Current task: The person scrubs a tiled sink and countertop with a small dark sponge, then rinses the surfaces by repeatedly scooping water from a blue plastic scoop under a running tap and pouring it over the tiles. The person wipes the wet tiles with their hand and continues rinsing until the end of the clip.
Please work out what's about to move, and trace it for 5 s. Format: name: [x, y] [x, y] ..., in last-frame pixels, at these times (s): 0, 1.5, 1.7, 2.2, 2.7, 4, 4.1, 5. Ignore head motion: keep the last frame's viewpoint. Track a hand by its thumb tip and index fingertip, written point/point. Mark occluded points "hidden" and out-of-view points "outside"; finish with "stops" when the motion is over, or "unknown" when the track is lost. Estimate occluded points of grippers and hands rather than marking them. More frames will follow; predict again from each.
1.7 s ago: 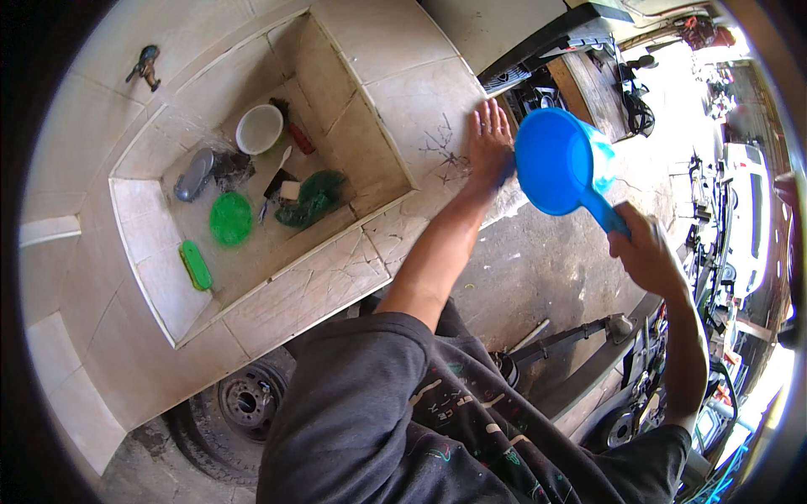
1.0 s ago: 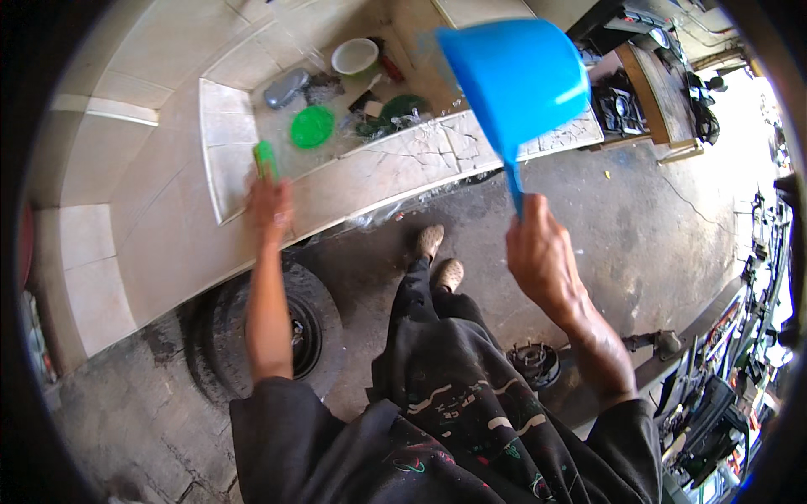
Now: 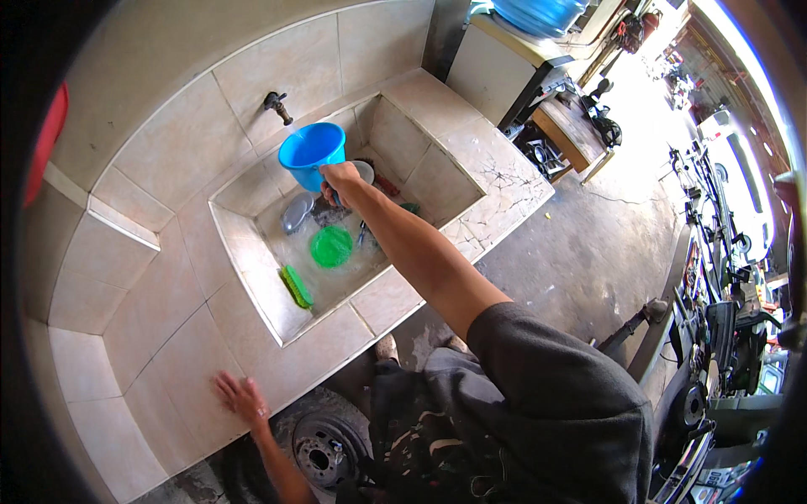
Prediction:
blue plastic scoop: [313, 154] [307, 173] [306, 172] [299, 163] [296, 159] [307, 152] stops
left hand: [254, 374]/[226, 365] [265, 381]/[241, 387] [266, 382]/[242, 386] [271, 381]/[246, 386] unknown
right hand: [322, 169]/[325, 178] [312, 193]/[317, 203] [312, 192]/[316, 203] [310, 182]/[315, 192] [313, 173]/[316, 181] [319, 164]/[327, 170] [320, 163]/[329, 169] [325, 160]/[334, 166]

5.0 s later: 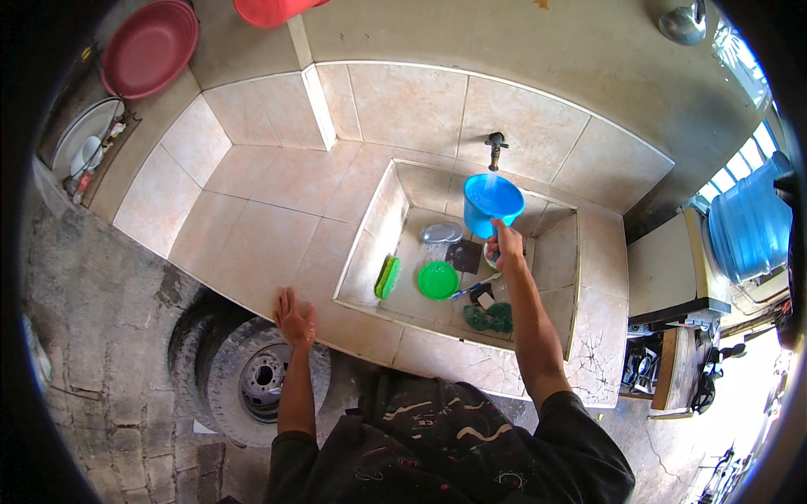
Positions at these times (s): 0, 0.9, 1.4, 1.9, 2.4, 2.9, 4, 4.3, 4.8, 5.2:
blue plastic scoop: [492, 204] [486, 207] [491, 204] [478, 243] [288, 286] [354, 338] [642, 388] [655, 334] [645, 238] [640, 190]
left hand: [311, 307]/[291, 289] [306, 316]/[292, 299] [303, 313]/[293, 296] [330, 319]/[309, 291] [272, 274]/[261, 252] [331, 293]/[311, 265] [587, 377]/[596, 352] [599, 332]/[607, 304] [585, 235]/[574, 210] [561, 254]/[549, 240]
right hand: [493, 221]/[495, 232] [493, 229]/[493, 238] [502, 222]/[499, 229] [507, 276]/[507, 282] [301, 329]/[309, 342] [332, 379]/[342, 389] [632, 423]/[634, 430] [648, 377]/[653, 381] [638, 289]/[644, 289] [639, 269]/[642, 262]

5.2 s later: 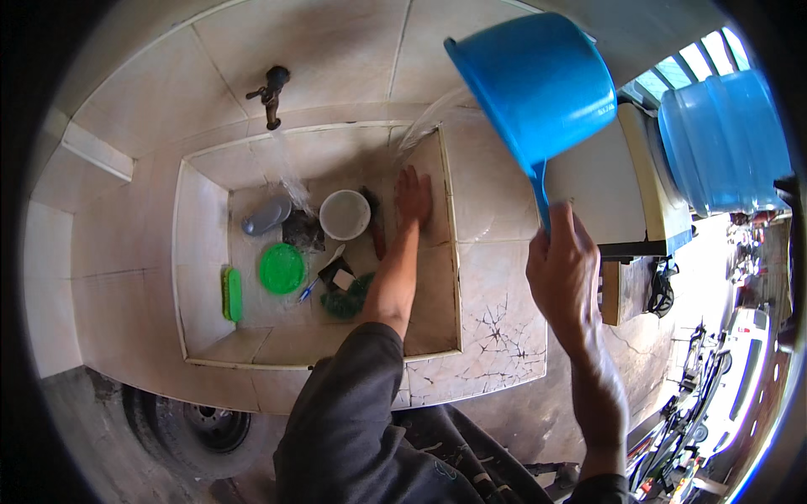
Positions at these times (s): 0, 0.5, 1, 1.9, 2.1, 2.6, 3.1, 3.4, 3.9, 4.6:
blue plastic scoop: [532, 91] [525, 297] [540, 286] [480, 298] [479, 312] [521, 269] [460, 234] [500, 294] [537, 223] [530, 235]
white plastic cup: [344, 214] [344, 214] [344, 214] [344, 214] [344, 214] [344, 214] [344, 214] [344, 214] [344, 214] [326, 213]
gray oval scrub brush: [266, 214] [266, 214] [266, 214] [266, 214] [266, 214] [266, 214] [266, 214] [266, 214] [266, 214] [241, 221]
left hand: [435, 184]/[415, 168] [441, 249]/[421, 226] [470, 247]/[440, 218] [312, 335]/[287, 323] [348, 326]/[323, 318] [322, 348]/[300, 345] [314, 358]/[322, 340] [344, 384]/[344, 337] [266, 292]/[262, 289] [228, 207]/[221, 200]
right hand: [546, 235]/[549, 226] [513, 395]/[515, 391] [520, 406]/[519, 401] [508, 429]/[507, 425] [507, 438]/[506, 434] [512, 420]/[511, 416] [393, 395]/[398, 395] [449, 406]/[458, 408] [531, 309]/[559, 304] [330, 242]/[328, 238]

